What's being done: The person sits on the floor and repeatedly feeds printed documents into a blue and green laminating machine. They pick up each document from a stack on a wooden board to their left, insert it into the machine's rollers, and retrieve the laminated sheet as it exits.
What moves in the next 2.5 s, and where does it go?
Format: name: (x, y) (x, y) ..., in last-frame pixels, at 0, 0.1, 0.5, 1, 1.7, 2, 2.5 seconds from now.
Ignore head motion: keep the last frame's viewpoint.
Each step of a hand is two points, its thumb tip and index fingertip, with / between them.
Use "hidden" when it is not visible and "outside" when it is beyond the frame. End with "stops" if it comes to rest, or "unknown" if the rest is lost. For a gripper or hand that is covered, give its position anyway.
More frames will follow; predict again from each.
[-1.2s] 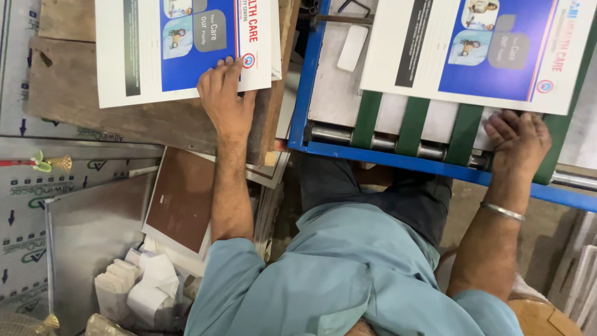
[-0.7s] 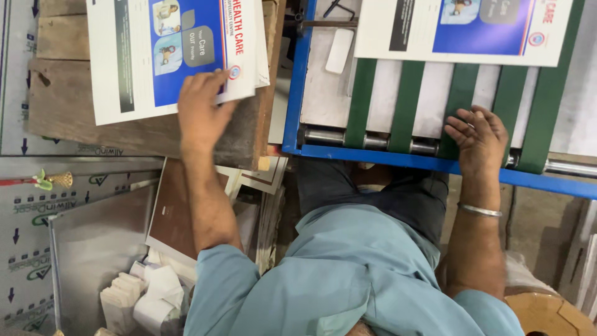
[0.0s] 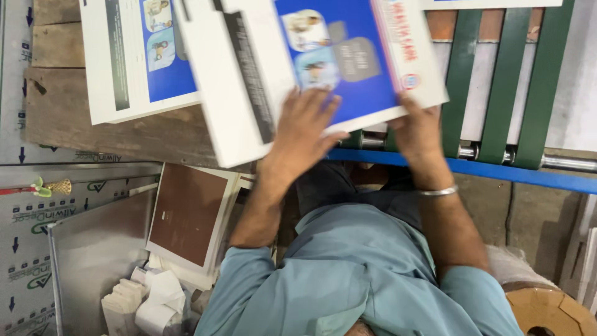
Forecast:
printed health care sheet: (312, 63) (354, 65) (466, 48) (439, 82) (447, 53) (444, 43) (444, 43)
printed health care sheet: (140, 54) (140, 54) (140, 54) (140, 54) (157, 32) (166, 27) (172, 27)
left hand: (342, 134)/(332, 97) (306, 117)/(289, 83) (238, 92)/(230, 70) (242, 89)/(229, 70) (237, 85)/(226, 69) stops
right hand: (404, 96)/(407, 81) (439, 88)/(444, 74) (531, 91)/(545, 82) (501, 163)/(511, 150) (501, 112)/(506, 105) (480, 126)/(477, 121) (460, 143)/(459, 137)

